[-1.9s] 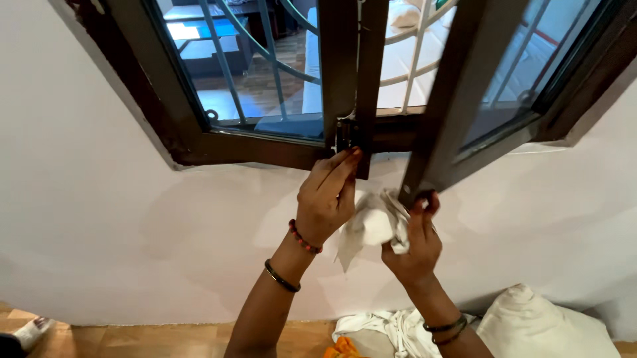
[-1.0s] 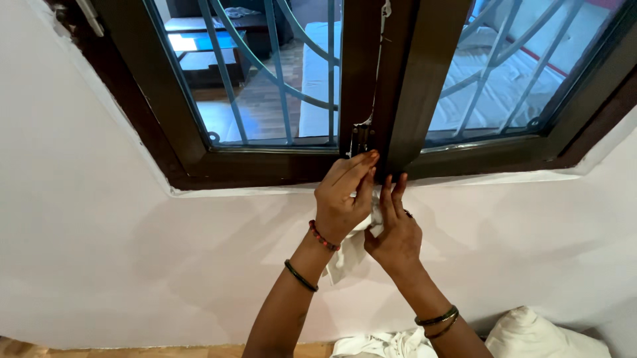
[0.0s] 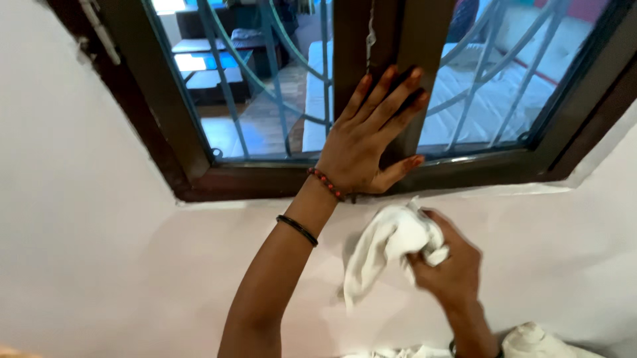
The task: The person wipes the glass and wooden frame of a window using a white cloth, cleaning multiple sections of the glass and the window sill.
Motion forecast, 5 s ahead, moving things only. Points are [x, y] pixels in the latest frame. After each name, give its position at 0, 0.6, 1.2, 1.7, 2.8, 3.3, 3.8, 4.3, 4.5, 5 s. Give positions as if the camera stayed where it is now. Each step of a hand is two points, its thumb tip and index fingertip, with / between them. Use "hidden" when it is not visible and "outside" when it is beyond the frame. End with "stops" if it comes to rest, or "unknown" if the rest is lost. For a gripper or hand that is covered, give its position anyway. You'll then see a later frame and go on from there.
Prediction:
white cloth: [393, 242] [247, 74] [261, 152] [284, 201] [482, 134] [480, 122] [477, 130] [478, 136] [477, 132] [511, 122]
left hand: [424, 163]/[428, 98] [246, 87]/[254, 70] [276, 181]/[254, 138] [282, 211]/[286, 203] [453, 144]/[474, 124] [462, 138]/[481, 114] [459, 142]/[474, 118] [461, 152]/[481, 132] [460, 148]/[479, 127] [505, 140]/[519, 114]
right hand: [404, 247]/[424, 212] [316, 117]/[291, 70] [284, 172]/[263, 144] [308, 225]/[297, 218] [470, 166]/[487, 128] [472, 145]/[490, 117] [464, 153]/[480, 126] [475, 164]/[487, 135] [469, 159]/[482, 130] [487, 146]/[517, 120]

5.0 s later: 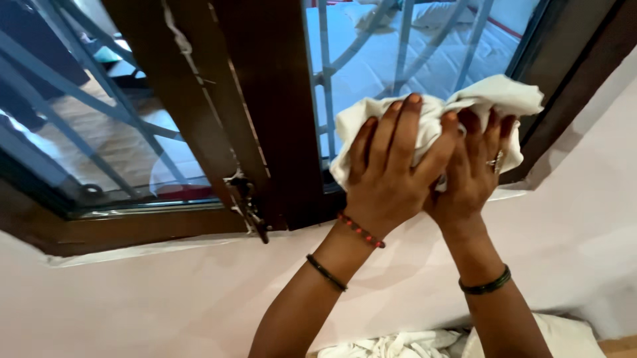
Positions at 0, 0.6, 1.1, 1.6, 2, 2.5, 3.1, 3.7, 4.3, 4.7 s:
white cloth: [440, 124] [475, 146] [447, 194] [344, 229] [223, 248] [140, 259] [302, 261] [490, 206] [579, 25] [503, 159]
left hand: [432, 149]/[445, 116] [475, 168]/[490, 148] [433, 220]/[452, 209] [323, 245]/[338, 234] [197, 265]/[212, 254] [135, 264]/[114, 254] [297, 281]/[265, 263] [474, 216]/[497, 194] [528, 50]/outside [479, 172]/[517, 142]
right hand: [419, 153]/[449, 119] [459, 177]/[489, 149] [446, 206]/[457, 198] [358, 254]/[352, 236] [266, 281]/[229, 262] [171, 288]/[129, 267] [321, 285]/[311, 260] [480, 219]/[501, 190] [577, 48]/outside [485, 191]/[507, 151]

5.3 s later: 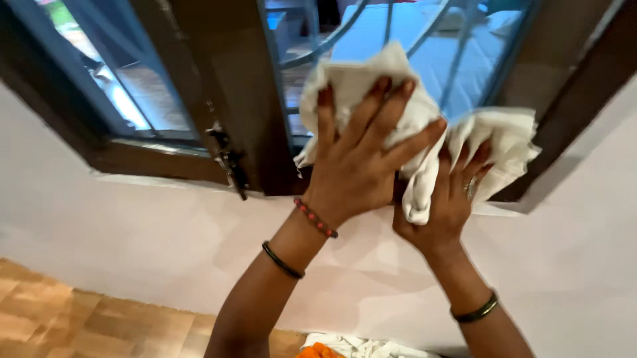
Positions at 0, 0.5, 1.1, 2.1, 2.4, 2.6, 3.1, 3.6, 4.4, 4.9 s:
white cloth: [423, 134] [411, 138] [353, 163] [165, 144] [173, 163] [195, 188] [233, 237] [273, 124] [299, 191] [393, 172]
left hand: [409, 149]/[440, 119] [380, 146]/[422, 119] [343, 194]/[363, 176] [140, 172]/[143, 141] [149, 182]/[162, 167] [172, 202]/[184, 197] [182, 240]/[201, 238] [210, 149]/[240, 129] [281, 219]/[282, 213] [373, 203]/[385, 182]
right hand: [401, 181]/[438, 136] [402, 178]/[427, 133] [371, 200]/[383, 177] [186, 195]/[167, 151] [197, 216]/[180, 179] [221, 233]/[206, 205] [262, 270]/[261, 236] [290, 167]/[307, 105] [324, 211]/[323, 190] [399, 189]/[420, 162]

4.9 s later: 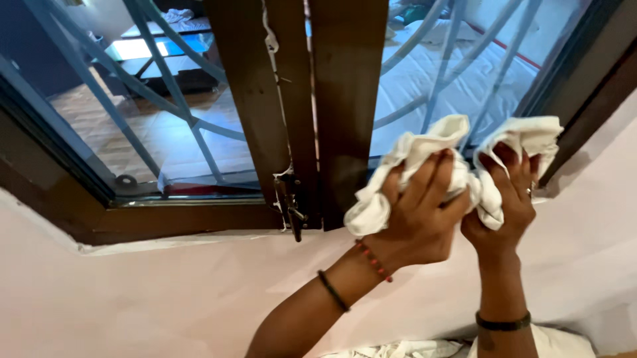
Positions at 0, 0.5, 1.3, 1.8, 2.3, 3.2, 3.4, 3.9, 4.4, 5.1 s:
white cloth: [460, 171] [441, 216] [320, 248] [215, 254] [140, 255] [302, 253] [364, 246] [459, 218] [494, 209] [443, 220]
left hand: [454, 203]/[461, 181] [427, 247]/[441, 234] [306, 270]/[311, 263] [202, 279]/[207, 263] [143, 281]/[137, 259] [294, 278]/[284, 253] [344, 272]/[347, 247] [441, 244]/[461, 218] [480, 230]/[493, 205] [425, 242]/[439, 220]
right hand: [463, 186]/[478, 158] [435, 239]/[461, 210] [321, 271]/[333, 245] [227, 283]/[226, 256] [148, 290]/[139, 260] [306, 274]/[306, 251] [360, 264]/[369, 238] [451, 237]/[469, 207] [492, 225]/[500, 201] [442, 237]/[450, 209]

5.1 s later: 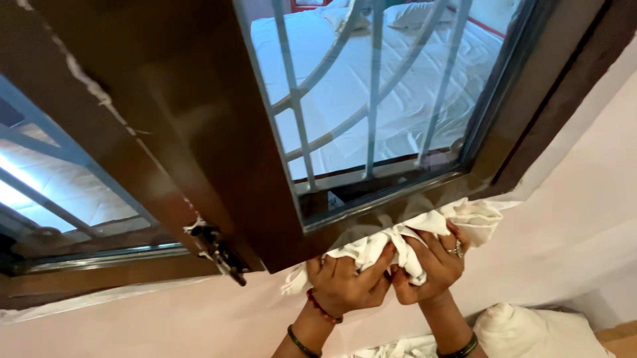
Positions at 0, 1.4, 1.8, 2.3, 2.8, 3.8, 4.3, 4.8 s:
white cloth: [396, 242] [208, 287] [115, 301] [141, 295] [243, 293] [431, 227] stops
left hand: [380, 265]/[391, 243] [194, 305]/[196, 285] [112, 322]/[105, 296] [136, 321]/[125, 295] [248, 313]/[242, 292] [434, 253]/[439, 225] [433, 250]/[440, 225] [423, 253]/[434, 232]
right hand: [395, 262]/[404, 230] [219, 309]/[223, 278] [141, 336]/[125, 303] [172, 330]/[148, 296] [265, 311]/[260, 289] [448, 246]/[450, 221] [453, 247]/[450, 218] [442, 254]/[440, 222]

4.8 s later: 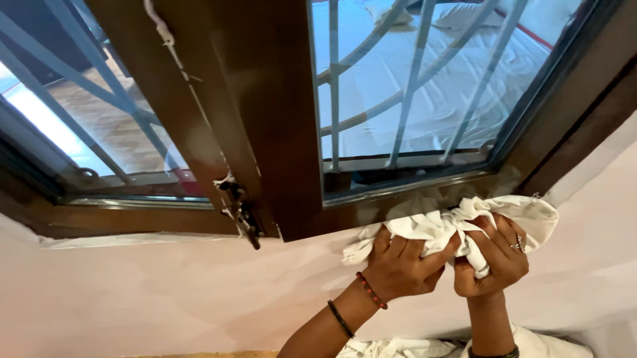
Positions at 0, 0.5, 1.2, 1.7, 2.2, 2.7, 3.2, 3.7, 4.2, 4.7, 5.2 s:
white cloth: [453, 227] [360, 247] [227, 255] [155, 256] [36, 192] [35, 188] [151, 241] [225, 282] [278, 124] [283, 170] [351, 139]
left hand: [443, 255]/[459, 235] [350, 264]/[359, 252] [224, 272]/[224, 256] [151, 272]/[143, 254] [25, 212]/[7, 181] [41, 216]/[2, 179] [146, 267]/[126, 243] [203, 287]/[213, 268] [225, 187]/[257, 146] [237, 218]/[266, 190] [325, 194]/[349, 150]
right hand: [464, 258]/[466, 225] [363, 271]/[368, 240] [230, 279]/[239, 258] [169, 286]/[159, 264] [45, 235]/[25, 194] [41, 231]/[10, 186] [172, 272]/[155, 253] [242, 326]/[238, 305] [301, 186]/[320, 107] [301, 209]/[316, 157] [360, 186]/[385, 116]

